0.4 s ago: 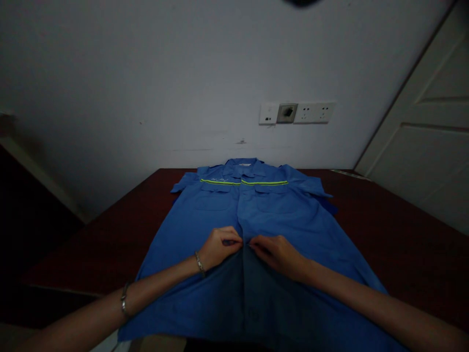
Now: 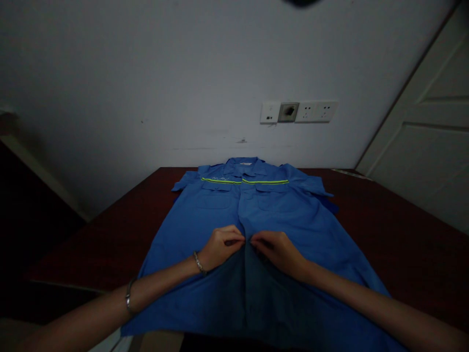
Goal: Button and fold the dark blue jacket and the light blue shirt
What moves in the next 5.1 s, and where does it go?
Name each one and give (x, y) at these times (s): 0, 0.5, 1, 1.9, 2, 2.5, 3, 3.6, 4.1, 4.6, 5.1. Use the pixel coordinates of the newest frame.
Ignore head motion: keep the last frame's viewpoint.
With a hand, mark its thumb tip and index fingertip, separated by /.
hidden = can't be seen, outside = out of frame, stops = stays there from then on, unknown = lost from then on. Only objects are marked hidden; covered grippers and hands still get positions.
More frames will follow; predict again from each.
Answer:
light blue shirt with yellow stripe: (245, 234) (246, 235) (247, 233) (251, 228) (250, 228) (250, 224) (250, 227) (250, 229) (250, 225) stops
left hand: (244, 242)/(248, 245) (247, 246)/(251, 248) (245, 244)/(249, 245) (239, 231)/(242, 228) (236, 233)/(241, 218) (233, 225)/(241, 211) (233, 222)/(236, 218) (253, 254)/(245, 258) (258, 234)/(249, 239) (258, 226)/(251, 234) (253, 227)/(255, 226)
right hand: (254, 244)/(251, 247) (248, 248)/(255, 247) (250, 247)/(254, 246) (264, 223)/(267, 225) (267, 225)/(265, 221) (263, 235)/(258, 215) (270, 239)/(263, 236) (258, 270)/(257, 269) (263, 251)/(257, 250) (261, 240)/(260, 243) (268, 233)/(262, 232)

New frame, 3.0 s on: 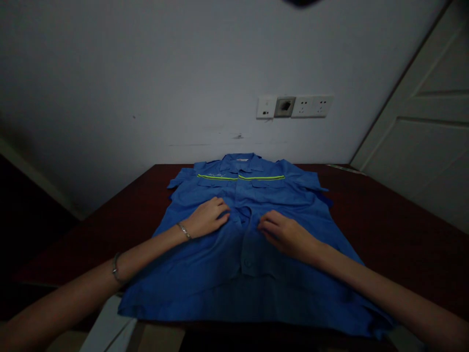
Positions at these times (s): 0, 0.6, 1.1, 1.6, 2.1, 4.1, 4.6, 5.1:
light blue shirt with yellow stripe: (245, 223) (246, 226) (246, 221) (247, 219) (247, 218) (236, 208) stops
left hand: (229, 218)/(232, 215) (248, 250)/(241, 254) (254, 231)/(245, 235) (254, 222)/(247, 230) (248, 223)/(251, 223) (208, 188)/(211, 187) (207, 189)/(210, 189) (209, 182)/(212, 181)
right hand: (265, 235)/(258, 232) (253, 266)/(253, 265) (259, 247)/(253, 246) (257, 236)/(255, 239) (263, 228)/(257, 228) (217, 181)/(212, 183) (215, 184)/(212, 187) (215, 178)/(212, 180)

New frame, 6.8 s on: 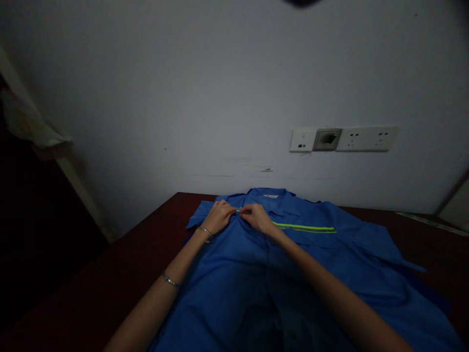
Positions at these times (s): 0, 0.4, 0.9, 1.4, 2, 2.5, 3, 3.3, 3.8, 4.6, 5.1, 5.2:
left hand: (234, 212)/(238, 212) (232, 210)/(232, 205) (237, 215)/(237, 217) (237, 215)/(239, 217) (238, 216)/(241, 218) (236, 214)/(231, 219) (233, 224)/(227, 215) (230, 227)/(227, 220) (239, 222)/(233, 216) (230, 203)/(228, 204) (232, 203)/(232, 195) (231, 205)/(232, 198)
right hand: (241, 216)/(237, 214) (241, 215)/(238, 213) (242, 214)/(238, 212) (242, 214)/(238, 212) (242, 215)/(238, 213) (243, 221)/(240, 217) (236, 228)/(236, 225) (240, 227)/(237, 221) (237, 222)/(238, 218) (235, 216)/(239, 209) (238, 214)/(236, 214) (238, 214)/(237, 214)

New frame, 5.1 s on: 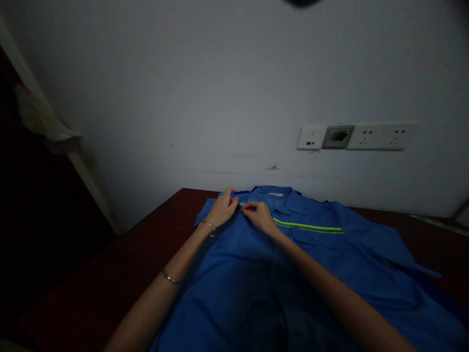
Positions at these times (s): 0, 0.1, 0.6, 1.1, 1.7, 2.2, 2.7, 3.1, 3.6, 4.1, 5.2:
light blue shirt with yellow stripe: (272, 264) (272, 264) (272, 264) (272, 263) (272, 264) (272, 265) (281, 272) (277, 273) (275, 268) stops
left hand: (237, 199)/(237, 192) (236, 202)/(237, 195) (239, 209)/(240, 209) (243, 211)/(244, 214) (244, 214)/(245, 217) (245, 207)/(244, 210) (256, 209)/(255, 215) (302, 227)/(304, 231) (312, 244)/(313, 243) (316, 241)/(316, 236) (317, 237)/(317, 237)
right hand: (243, 210)/(241, 211) (243, 211)/(242, 211) (244, 212)/(246, 213) (246, 210)/(246, 212) (247, 211)/(246, 212) (254, 201)/(252, 203) (332, 202)/(327, 203) (328, 238)/(327, 240) (314, 238)/(325, 244) (319, 232)/(327, 240) (319, 233)/(324, 239)

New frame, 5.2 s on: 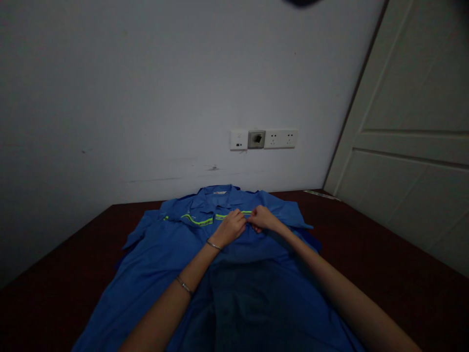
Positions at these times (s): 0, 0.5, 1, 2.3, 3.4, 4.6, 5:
left hand: (246, 225)/(246, 225) (244, 215)/(246, 215) (237, 211)/(243, 207) (243, 226)/(243, 224) (240, 214)/(245, 212) (243, 214)/(243, 215) (245, 216)/(244, 217)
right hand: (248, 221)/(251, 225) (248, 219)/(246, 219) (248, 216)/(246, 217) (246, 222)/(251, 225) (244, 219)/(244, 216) (245, 212)/(249, 219) (245, 212)/(250, 220)

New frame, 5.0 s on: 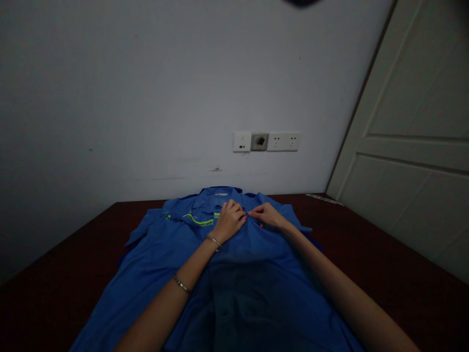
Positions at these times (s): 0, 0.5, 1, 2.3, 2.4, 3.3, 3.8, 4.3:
light blue shirt with yellow stripe: (219, 266) (219, 266) (219, 267) (217, 260) (217, 259) (217, 253) (217, 263) (211, 265)
left hand: (247, 217)/(246, 218) (246, 217)/(245, 218) (245, 217)/(244, 218) (218, 211)/(220, 219) (214, 201)/(215, 207) unknown
right hand: (247, 213)/(252, 221) (248, 213)/(248, 215) (248, 213)/(247, 214) (256, 220)/(259, 226) (256, 220)/(259, 226) (257, 218)/(258, 225) (247, 184)/(246, 185) (219, 162)/(222, 160)

